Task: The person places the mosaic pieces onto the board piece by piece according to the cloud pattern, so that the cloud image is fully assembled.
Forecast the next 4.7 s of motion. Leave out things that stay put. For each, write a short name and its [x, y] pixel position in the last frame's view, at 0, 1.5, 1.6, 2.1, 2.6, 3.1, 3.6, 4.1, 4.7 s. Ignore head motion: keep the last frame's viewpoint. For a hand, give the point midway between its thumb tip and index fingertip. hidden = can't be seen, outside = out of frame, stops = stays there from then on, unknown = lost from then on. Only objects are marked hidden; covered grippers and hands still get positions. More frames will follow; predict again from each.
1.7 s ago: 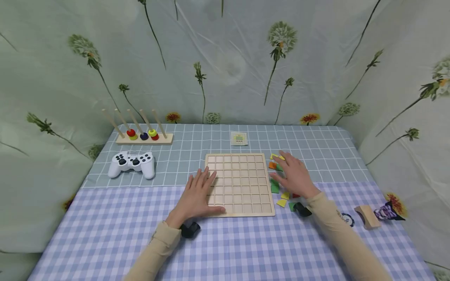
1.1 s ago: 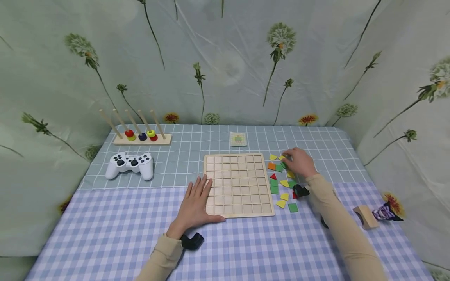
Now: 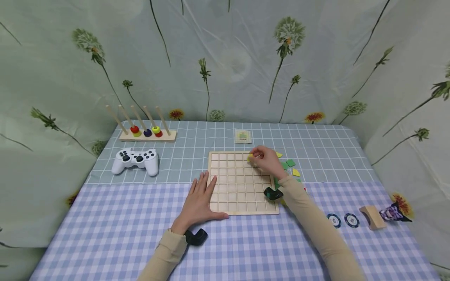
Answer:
yellow quarter-circle tile: [250, 158] [232, 163] stops
orange square tile: [277, 164] [277, 164] [277, 164] [276, 164] [276, 164] [252, 162] [239, 162] stops
right hand: [248, 157] [241, 160] [250, 159] [276, 165] [277, 166] [252, 163] [238, 162] [237, 163] [273, 160]

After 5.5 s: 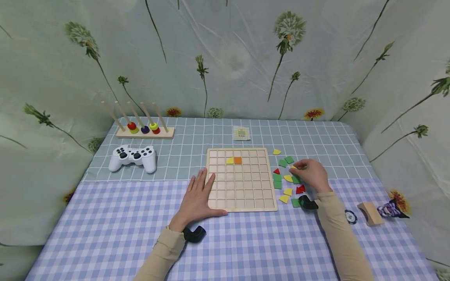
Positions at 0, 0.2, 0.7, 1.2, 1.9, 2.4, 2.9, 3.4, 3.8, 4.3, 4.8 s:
yellow quarter-circle tile: [294, 169] [294, 168] [269, 161] [245, 158] stops
yellow quarter-circle tile: [288, 178] [288, 178] [288, 178] [288, 178] [288, 178] [288, 178] [288, 178] [282, 172] [250, 164] [224, 166] [222, 168]
right hand: [293, 170] [292, 169] [267, 161] [243, 159] [245, 160] [279, 166] [288, 180] [279, 174] [246, 166] [221, 167] [219, 168]

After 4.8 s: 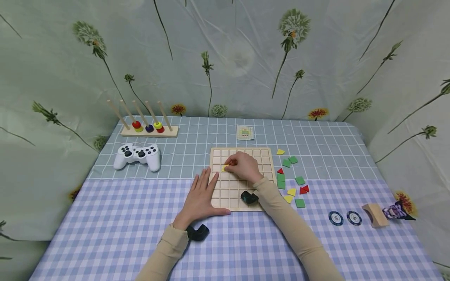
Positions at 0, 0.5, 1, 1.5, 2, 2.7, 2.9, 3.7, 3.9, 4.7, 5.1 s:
green square tile: [293, 160] [293, 160] [295, 161] [296, 162] [292, 163] [238, 167] [234, 167] stops
right hand: [223, 167] [232, 164] [284, 156] [295, 164] [291, 164] [238, 166] [234, 166] [237, 168] [252, 165] [287, 164] [284, 166]

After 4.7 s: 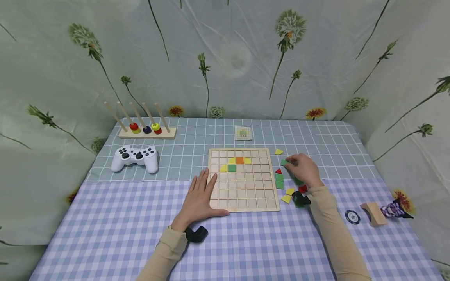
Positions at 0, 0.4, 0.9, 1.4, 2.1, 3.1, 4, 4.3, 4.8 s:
green square tile: [284, 162] [282, 164] [244, 166] [239, 168] stops
green square tile: [279, 178] [279, 178] [279, 178] [279, 178] [279, 178] [278, 177] [278, 174] [261, 168] [248, 168]
right hand: [285, 164] [282, 166] [246, 168] [239, 168] [271, 170] [280, 179] [278, 174] [261, 169] [248, 167]

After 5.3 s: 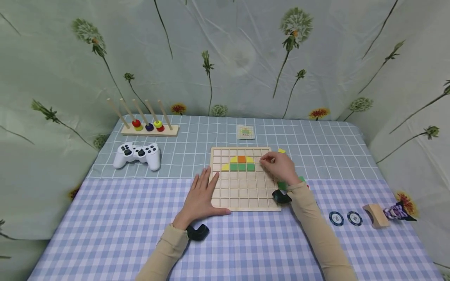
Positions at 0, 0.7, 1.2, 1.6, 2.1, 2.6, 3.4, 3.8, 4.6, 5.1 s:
yellow quarter-circle tile: [281, 151] [281, 151] [280, 151] [280, 151] [267, 159] [258, 166] stops
yellow quarter-circle tile: [288, 199] [288, 199] [288, 199] [288, 199] [288, 199] [288, 199] [288, 199] [288, 199] [288, 199] [282, 191]
right hand: [259, 161] [280, 152] [280, 153] [278, 153] [264, 160] [255, 167] [276, 163] [294, 177] [287, 202] [281, 194]

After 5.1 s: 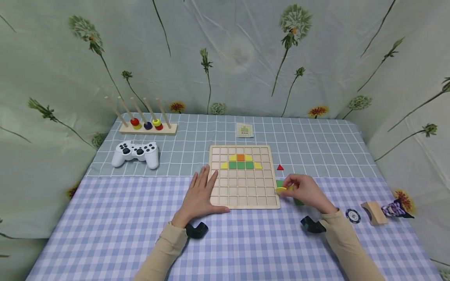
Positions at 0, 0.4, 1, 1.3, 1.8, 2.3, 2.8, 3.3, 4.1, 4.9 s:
yellow quarter-circle tile: [281, 190] [257, 172] [226, 173] stops
green square tile: [280, 183] [280, 183] [280, 183] [280, 183] [280, 183] [280, 183] [280, 183] [280, 184] [267, 173] [232, 173]
right hand: [280, 193] [252, 173] [220, 171] [218, 172] [221, 175] [222, 176] [261, 167] [281, 181] [266, 177] [231, 173]

